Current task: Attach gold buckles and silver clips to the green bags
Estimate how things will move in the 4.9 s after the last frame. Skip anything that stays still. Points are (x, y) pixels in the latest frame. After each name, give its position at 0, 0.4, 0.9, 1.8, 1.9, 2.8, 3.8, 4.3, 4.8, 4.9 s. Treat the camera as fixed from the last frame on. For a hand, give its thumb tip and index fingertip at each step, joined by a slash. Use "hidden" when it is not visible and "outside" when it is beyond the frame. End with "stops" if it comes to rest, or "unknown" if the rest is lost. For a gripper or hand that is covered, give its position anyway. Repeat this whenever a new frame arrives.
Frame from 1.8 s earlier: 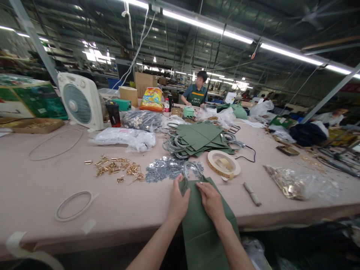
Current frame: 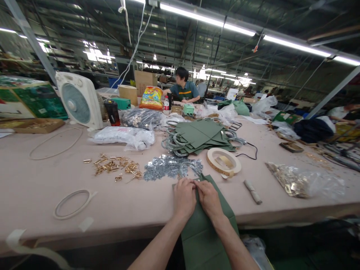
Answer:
left hand: (193, 190)/(198, 188) (183, 196)/(176, 179) (189, 189)/(187, 187) (189, 183)/(189, 185) (188, 183)/(189, 185) (191, 187)/(190, 184) stops
right hand: (199, 186)/(193, 182) (199, 187)/(194, 182) (201, 190)/(195, 184) (202, 192)/(195, 186) (202, 192)/(195, 186) (199, 191)/(195, 187) (204, 189)/(196, 186) (199, 187)/(195, 185) (202, 195)/(195, 185) (202, 196)/(195, 185)

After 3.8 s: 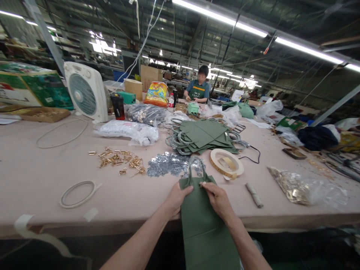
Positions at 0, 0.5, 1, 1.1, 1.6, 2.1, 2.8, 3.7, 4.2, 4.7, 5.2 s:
green bag panel with handle and beige backing: (206, 227) (206, 227) (206, 227) (206, 227) (206, 228) (206, 223) (202, 213) (189, 216) (184, 214) (183, 212) (186, 212)
gold buckle: (201, 184) (201, 186) (201, 183) (201, 183) (202, 185) (200, 186) (194, 187) (186, 188) (182, 188) (182, 187) hidden
left hand: (195, 188)/(193, 181) (195, 188)/(193, 181) (195, 187)/(192, 182) (195, 187)/(192, 182) (195, 186)/(192, 182) (194, 186)/(192, 184) (184, 192)/(176, 176) (168, 191)/(165, 194) (163, 187)/(167, 183) (159, 193)/(166, 181) (160, 193)/(165, 181)
right hand: (207, 188)/(200, 185) (203, 187)/(198, 184) (205, 195)/(198, 184) (205, 196)/(198, 185) (206, 199)/(197, 186) (204, 201)/(195, 186) (196, 204)/(193, 189) (165, 167)/(164, 161) (194, 155)/(192, 153) (184, 159)/(183, 157) (138, 170)/(135, 167)

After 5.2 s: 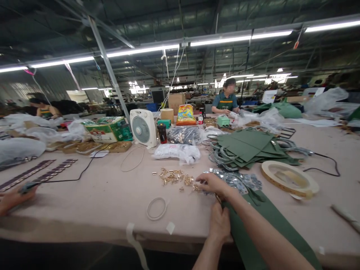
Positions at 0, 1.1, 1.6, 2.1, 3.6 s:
green bag panel with handle and beige backing: (264, 232) (265, 228) (267, 231) (270, 243) (273, 246)
gold buckle: hidden (194, 185) (194, 189) (220, 170) (233, 203)
left hand: (228, 209)/(228, 197) (228, 206)/(229, 194) (228, 206)/(229, 194) (227, 201)/(225, 193) (226, 199)/(228, 195)
right hand: (200, 186)/(196, 183) (196, 188)/(194, 186) (198, 189)/(198, 189) (222, 168)/(221, 166) (235, 208)/(233, 204)

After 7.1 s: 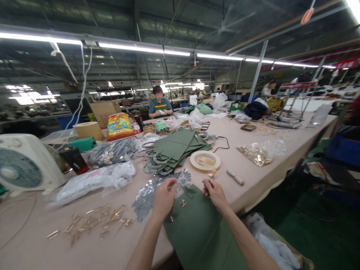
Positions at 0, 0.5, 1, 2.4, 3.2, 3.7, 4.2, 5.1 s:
green bag panel with handle and beige backing: (200, 232) (201, 235) (202, 235) (201, 239) outside (234, 269) (218, 245) (213, 240)
left hand: (175, 186)/(176, 183) (191, 189)/(193, 188) (191, 180)/(192, 180) (194, 195)/(186, 193) (188, 198)/(199, 228) (193, 191)/(200, 215) (168, 193)/(186, 194) (202, 212)/(200, 198)
right hand: (204, 180)/(202, 185) (200, 190)/(197, 189) (197, 190)/(195, 189) (199, 192)/(201, 180) (247, 218)/(230, 212) (244, 197)/(224, 194) (216, 194)/(210, 183) (213, 192)/(209, 191)

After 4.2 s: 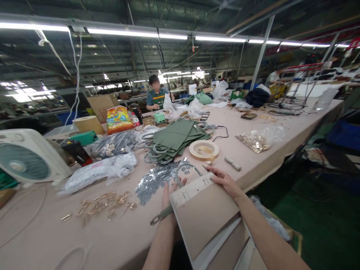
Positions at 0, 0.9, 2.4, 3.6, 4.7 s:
left hand: (166, 179)/(184, 179) (199, 194)/(197, 183) (194, 191)/(193, 188) (191, 190)/(192, 188) (188, 189)/(190, 188)
right hand: (212, 178)/(207, 169) (209, 177)/(206, 176) (204, 171)/(202, 175) unknown

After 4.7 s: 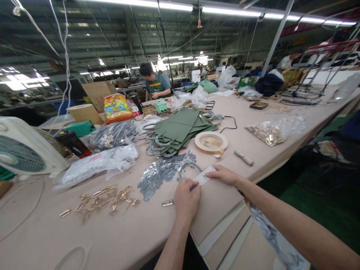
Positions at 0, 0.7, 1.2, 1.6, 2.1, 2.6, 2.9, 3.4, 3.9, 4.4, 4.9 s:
green bag panel with handle and beige backing: (222, 221) (220, 216) (214, 204) (213, 203) (218, 217) (213, 224) (215, 223) (213, 221) (213, 220) stops
small flat silver clip: hidden hidden hidden (183, 160) (186, 153) (197, 182) (197, 186) stops
left hand: (197, 186)/(199, 185) (197, 185)/(199, 185) (196, 187)/(197, 188) (196, 188)/(197, 187) (203, 191)/(197, 181) (205, 193)/(198, 182) (205, 192)/(198, 185) (205, 191)/(198, 183) (194, 180)/(196, 181) (194, 180)/(196, 181) (195, 184)/(195, 179)
right hand: (206, 176)/(204, 175) (210, 168)/(209, 166) (186, 157)/(184, 158) (186, 163)/(185, 161) (186, 154)/(187, 154) (199, 183)/(200, 184) (199, 184)/(199, 186) (201, 184)/(200, 188) (200, 183)/(199, 187) (203, 185)/(200, 189) (201, 183)/(199, 183)

